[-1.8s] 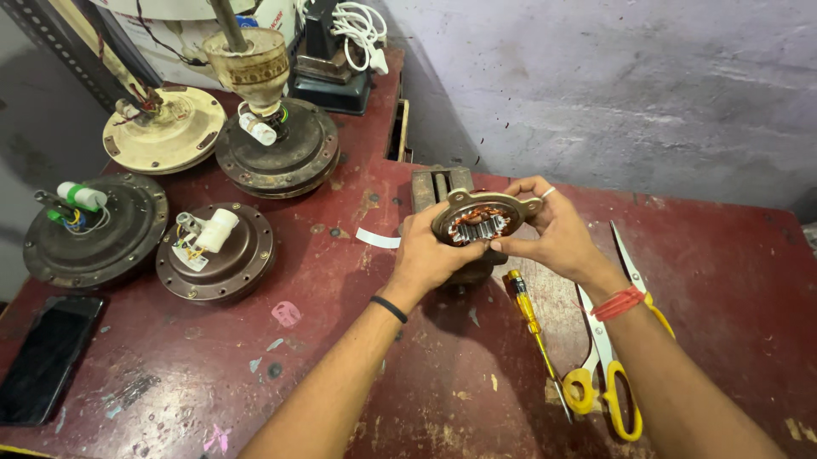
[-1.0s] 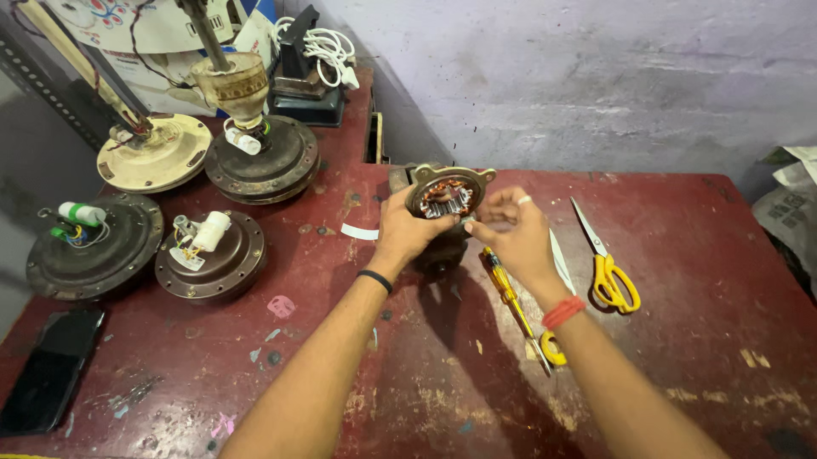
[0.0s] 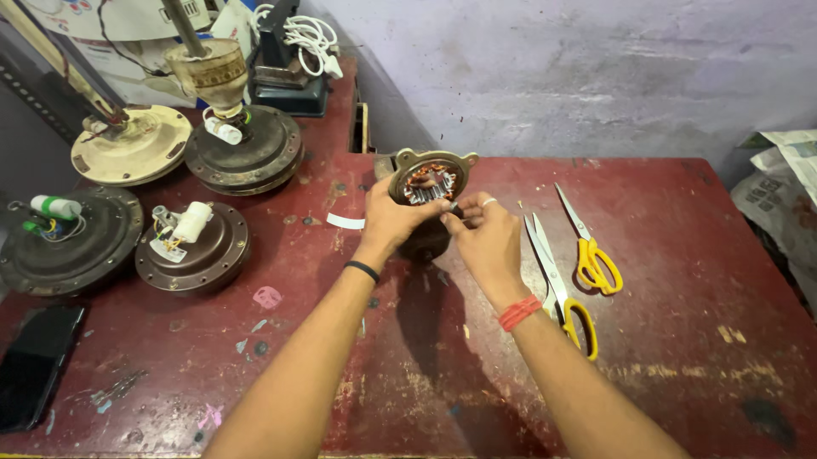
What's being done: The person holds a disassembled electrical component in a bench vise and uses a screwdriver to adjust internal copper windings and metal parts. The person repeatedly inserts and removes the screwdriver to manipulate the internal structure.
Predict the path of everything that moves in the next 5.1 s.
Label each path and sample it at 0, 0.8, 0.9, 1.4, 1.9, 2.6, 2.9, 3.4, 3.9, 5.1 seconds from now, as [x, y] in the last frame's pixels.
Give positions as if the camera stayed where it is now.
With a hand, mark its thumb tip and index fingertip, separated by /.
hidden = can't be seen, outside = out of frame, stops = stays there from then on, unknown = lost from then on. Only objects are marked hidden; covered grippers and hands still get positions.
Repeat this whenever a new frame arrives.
left hand: [445, 205]/[430, 181] [436, 202]/[429, 179] [428, 198]/[429, 182] [435, 199]/[426, 176] [423, 202]/[428, 180] [409, 207]/[419, 196] [407, 209]/[412, 201] [411, 212]/[421, 196] [435, 206]/[428, 191] [439, 209]/[425, 189]
right hand: [447, 216]/[460, 210] [458, 204]/[463, 201] [455, 189]/[460, 185] [441, 188]/[449, 182] [443, 199]/[448, 192] [446, 193]/[446, 188] [446, 191]/[446, 188] [440, 202]/[444, 188] [446, 201]/[449, 194] [451, 201]/[456, 200]

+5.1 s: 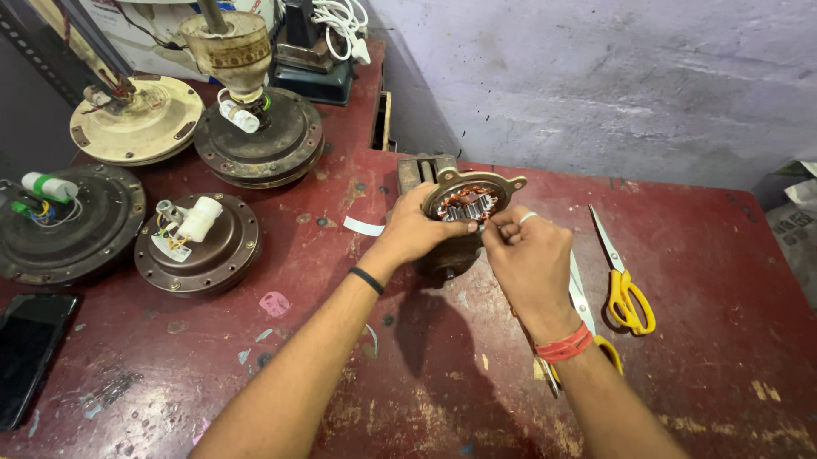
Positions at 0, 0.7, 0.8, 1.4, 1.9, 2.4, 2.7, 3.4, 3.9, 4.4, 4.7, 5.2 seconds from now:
left hand: [472, 228]/[457, 203] [473, 225]/[466, 195] [470, 222]/[460, 188] [477, 220]/[466, 190] [471, 222]/[465, 187] [471, 217]/[466, 192] [472, 217]/[467, 187] [472, 221]/[467, 191] stops
right hand: [489, 223]/[495, 223] [481, 219]/[486, 213] [479, 219]/[485, 213] [485, 224]/[490, 219] [479, 213]/[510, 194] [477, 214]/[504, 192] [486, 221]/[497, 220] [500, 252]/[527, 216] [483, 210]/[499, 186] [481, 217]/[490, 174] [478, 221]/[483, 184] [476, 221]/[481, 178]

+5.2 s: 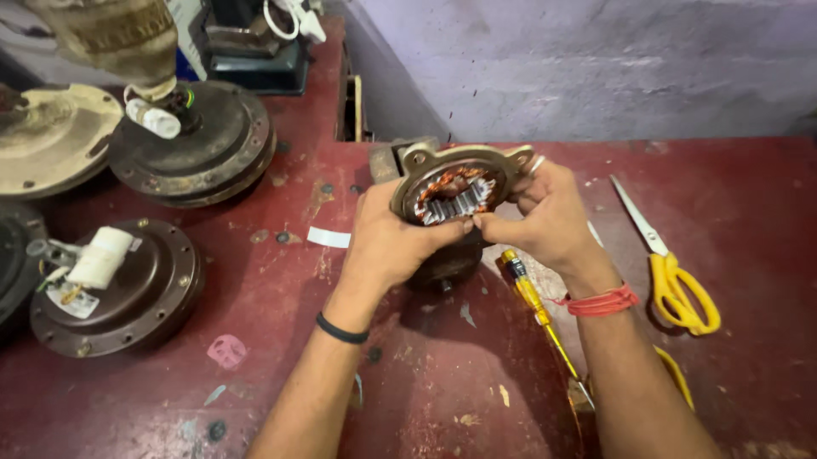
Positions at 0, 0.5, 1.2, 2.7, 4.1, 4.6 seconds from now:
left hand: [466, 226]/[460, 188] [471, 229]/[458, 172] [474, 230]/[464, 181] [476, 223]/[462, 166] [467, 201]/[466, 176] [442, 225]/[480, 167]
right hand: [479, 220]/[479, 162] [511, 248]/[518, 224] [533, 295]/[524, 306] [544, 316]/[533, 295] [488, 227]/[485, 205] [499, 228]/[497, 205]

